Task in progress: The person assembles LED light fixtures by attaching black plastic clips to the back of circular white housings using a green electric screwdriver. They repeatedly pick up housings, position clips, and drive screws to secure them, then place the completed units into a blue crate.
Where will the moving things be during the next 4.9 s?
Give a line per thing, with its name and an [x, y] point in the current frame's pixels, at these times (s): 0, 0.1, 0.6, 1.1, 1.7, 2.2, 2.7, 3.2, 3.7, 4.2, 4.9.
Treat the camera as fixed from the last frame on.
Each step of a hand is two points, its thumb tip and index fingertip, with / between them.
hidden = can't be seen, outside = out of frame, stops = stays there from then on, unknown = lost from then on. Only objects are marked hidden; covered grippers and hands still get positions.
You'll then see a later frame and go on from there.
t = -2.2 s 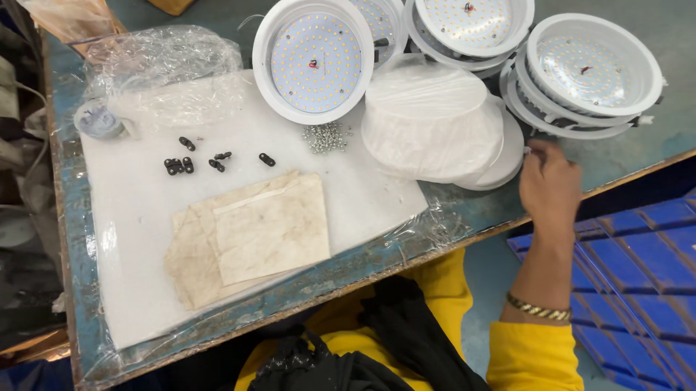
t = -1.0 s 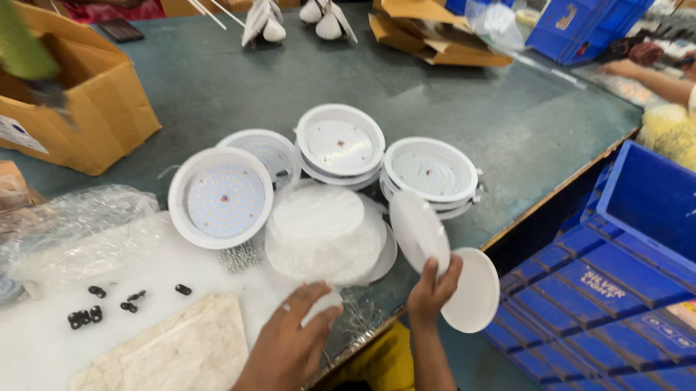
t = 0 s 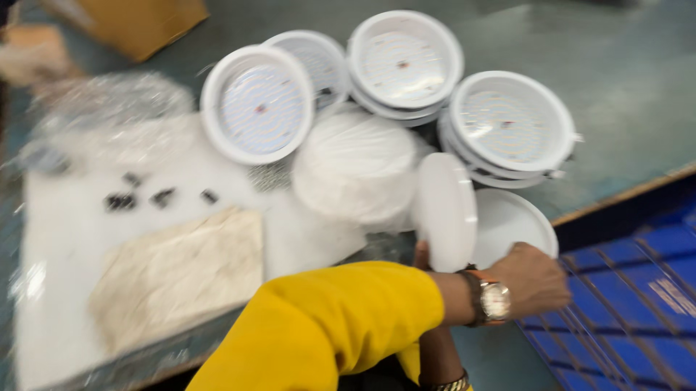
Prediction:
round white LED housing: [258, 105] [258, 105] [258, 105] [266, 100] [229, 51] [148, 168] [118, 263] [132, 266] [180, 250] [194, 228] [187, 218]
white diffuser disc: [447, 212] [447, 205] [498, 196] [495, 218] [402, 289] [388, 294] [306, 306] [449, 359] [221, 285] [188, 262] [182, 242]
white diffuser disc: [511, 228] [527, 232] [346, 115] [353, 136] stops
left hand: [544, 292]/[534, 295] [587, 297]/[575, 295] [374, 191]/[370, 183] [232, 60]/[224, 53] [173, 19]/[161, 15] [19, 160]/[75, 131] [39, 265]/[56, 250] [59, 269]/[70, 257] [120, 257]/[133, 205] [162, 300]/[136, 265] [137, 271]/[109, 198]
right hand: [429, 253]/[447, 239] [435, 251]/[453, 238] [481, 229]/[514, 217] [479, 254]/[525, 234] [428, 304]/[441, 286] [420, 300]/[423, 296] [360, 312]/[361, 293] [400, 285]/[402, 260] [262, 278]/[252, 252] [229, 260]/[237, 226] [242, 228]/[240, 200]

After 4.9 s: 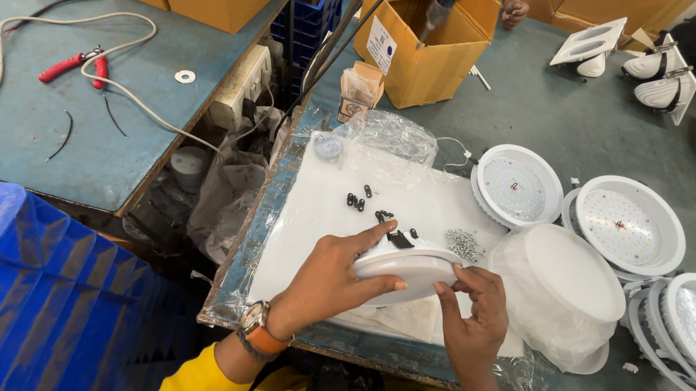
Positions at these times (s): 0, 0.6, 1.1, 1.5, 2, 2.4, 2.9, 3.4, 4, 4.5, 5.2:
round white LED housing: [405, 254] [401, 246] [381, 293] [357, 275] [374, 272] [401, 296] [382, 309] [358, 295] [365, 298] [370, 294] [383, 296]
white diffuser disc: [407, 276] [400, 268] [395, 313] [366, 288] [385, 284] hidden hidden hidden hidden hidden hidden
left hand: [403, 290]/[392, 221] [393, 266]/[393, 215] [384, 313]/[360, 267] [363, 291]/[334, 253] [383, 292]/[349, 251] [410, 321]/[383, 285] [392, 340]/[391, 246] [365, 320]/[353, 235] [370, 318]/[360, 240] [377, 322]/[373, 244] [391, 324]/[398, 251]
right hand: [438, 287]/[455, 267] [419, 271]/[430, 241] [401, 294]/[399, 253] [473, 297]/[468, 258] [427, 356]/[428, 338] [446, 330]/[451, 293] [399, 250]/[398, 290] [371, 324]/[377, 277] [383, 308]/[391, 280] [492, 232]/[497, 213] [452, 235]/[452, 235]

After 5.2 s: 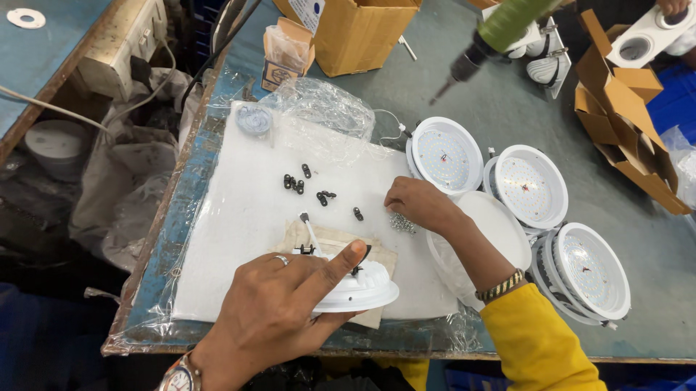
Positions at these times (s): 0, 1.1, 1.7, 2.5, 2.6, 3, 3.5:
round white LED housing: [346, 285] [350, 276] [351, 277] [357, 271] stops
green electric screwdriver: [500, 30] [500, 30] [500, 30] [479, 187] [477, 198] [468, 263] [473, 262]
left hand: [354, 309]/[359, 238] [374, 303]/[385, 234] [370, 304]/[377, 232] [379, 299]/[385, 228] stops
right hand: [392, 208]/[391, 207] [387, 282]/[382, 280] [436, 241]/[430, 221] unknown

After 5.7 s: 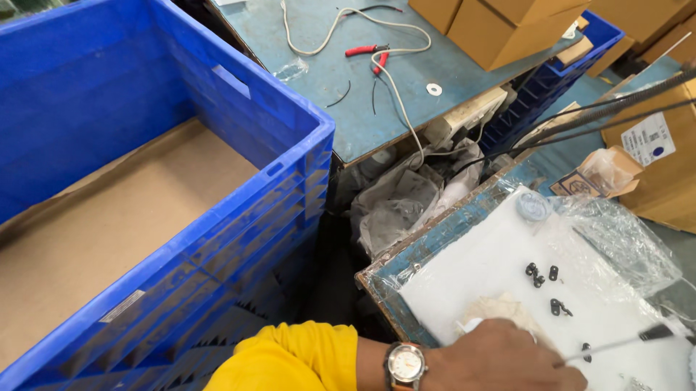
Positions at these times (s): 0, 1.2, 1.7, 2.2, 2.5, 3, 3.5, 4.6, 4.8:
round white LED housing: [478, 331] outside outside outside outside outside outside outside outside
left hand: outside/[560, 382] outside unknown
right hand: [559, 382]/[565, 373] outside unknown

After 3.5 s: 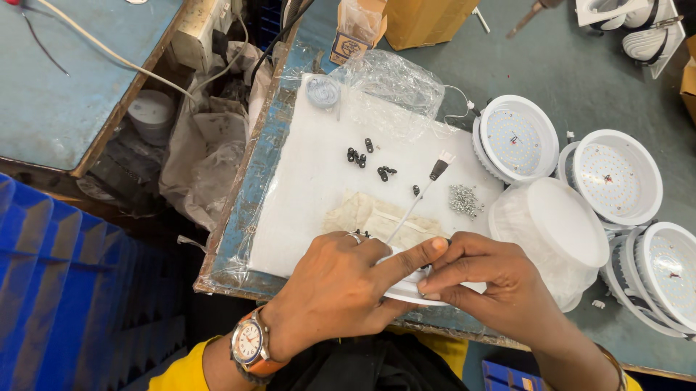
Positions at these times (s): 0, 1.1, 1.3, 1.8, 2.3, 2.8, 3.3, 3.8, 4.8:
round white LED housing: [408, 280] [404, 277] [404, 278] [403, 281] [404, 282] [404, 278] [396, 265] [397, 258] [399, 266]
green electric screwdriver: [535, 11] outside [607, 73] [576, 287] [557, 281] [563, 291] [582, 301] [577, 294] [567, 280]
small silver screw: [421, 294] [409, 287] [408, 288] [412, 294] [414, 292] [418, 288] [433, 279] [428, 277] [429, 284]
left hand: [402, 301]/[442, 237] [404, 302]/[424, 229] [402, 303]/[424, 231] [408, 310]/[429, 238] [414, 313]/[434, 238] [417, 310]/[435, 236] [426, 297]/[446, 227] [418, 296]/[443, 224] [421, 302]/[446, 231]
right hand: [438, 294]/[428, 286] outside [592, 40]/[595, 52] outside/[690, 319] [673, 295]/[674, 311] [666, 316]/[680, 335] outside unknown

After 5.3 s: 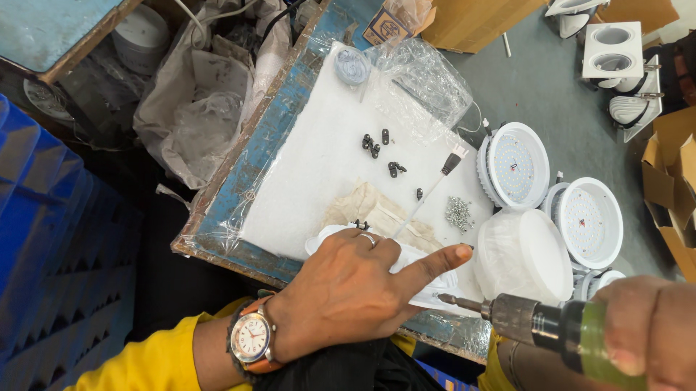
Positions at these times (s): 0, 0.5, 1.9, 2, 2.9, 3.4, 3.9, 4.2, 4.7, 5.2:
round white LED housing: [402, 274] [406, 262] [398, 277] [387, 266] [378, 253] [376, 252] [375, 251] stops
green electric screwdriver: [576, 335] [573, 350] hidden hidden hidden [615, 169] stops
left hand: [416, 308]/[466, 246] [413, 286]/[466, 233] [367, 355]/[396, 315] [349, 332]/[381, 284] [355, 272]/[355, 269] [357, 271]/[354, 270] [364, 281]/[356, 268] [369, 285]/[358, 266] [368, 286]/[363, 265] [364, 271]/[379, 241]
right hand: [684, 383]/[685, 390] outside/[693, 366] [415, 231]/[388, 202] [394, 221]/[372, 198] [397, 248]/[395, 240] [394, 240]/[399, 238] [391, 247]/[397, 247] [391, 248]/[394, 250] [388, 249]/[391, 247] [385, 278]/[391, 274]

